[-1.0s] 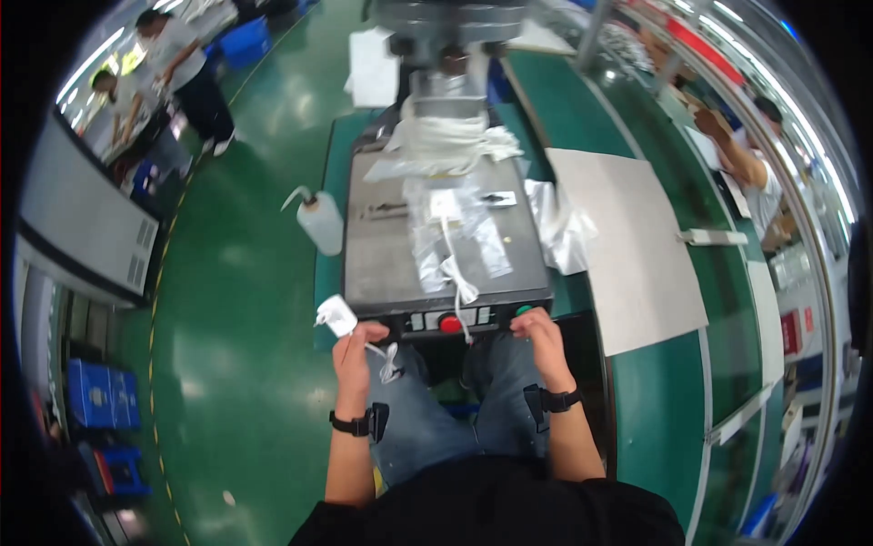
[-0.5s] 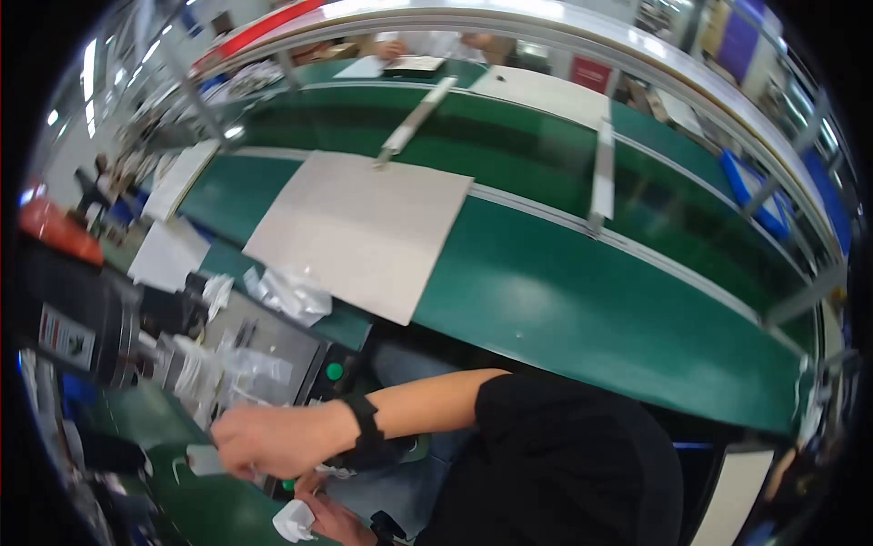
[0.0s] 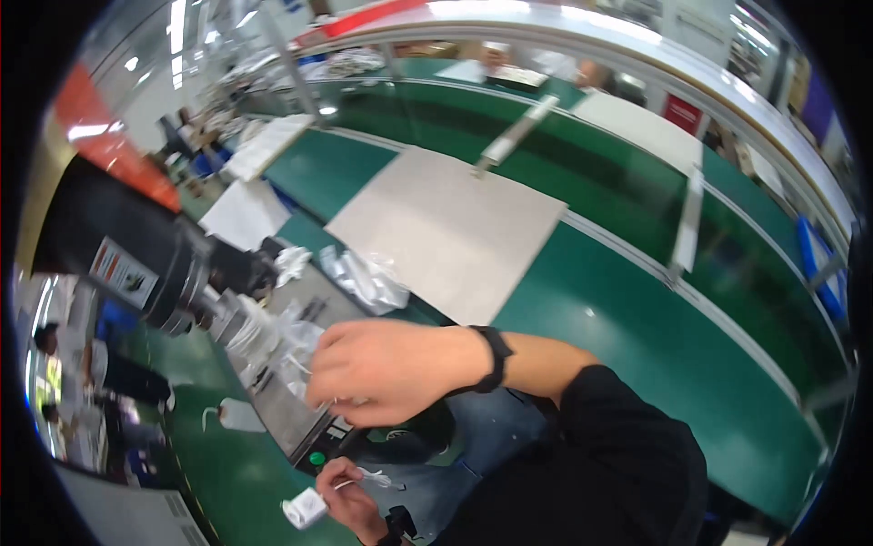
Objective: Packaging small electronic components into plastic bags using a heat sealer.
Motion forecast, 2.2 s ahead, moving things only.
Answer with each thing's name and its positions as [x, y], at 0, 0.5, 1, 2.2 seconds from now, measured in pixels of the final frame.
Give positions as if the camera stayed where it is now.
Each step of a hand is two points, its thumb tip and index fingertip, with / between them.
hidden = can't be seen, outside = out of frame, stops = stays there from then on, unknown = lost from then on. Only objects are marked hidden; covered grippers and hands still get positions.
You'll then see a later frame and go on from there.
white power adapter with bundled cable: [304, 509] [293, 475] [312, 474] [333, 489]
left hand: [322, 496]/[337, 471] [306, 457]/[311, 431] [332, 457]/[343, 443] [355, 471]/[360, 458]
right hand: [343, 411]/[324, 406] [359, 317]/[349, 300] [365, 310]/[350, 291] [292, 346]/[309, 347]

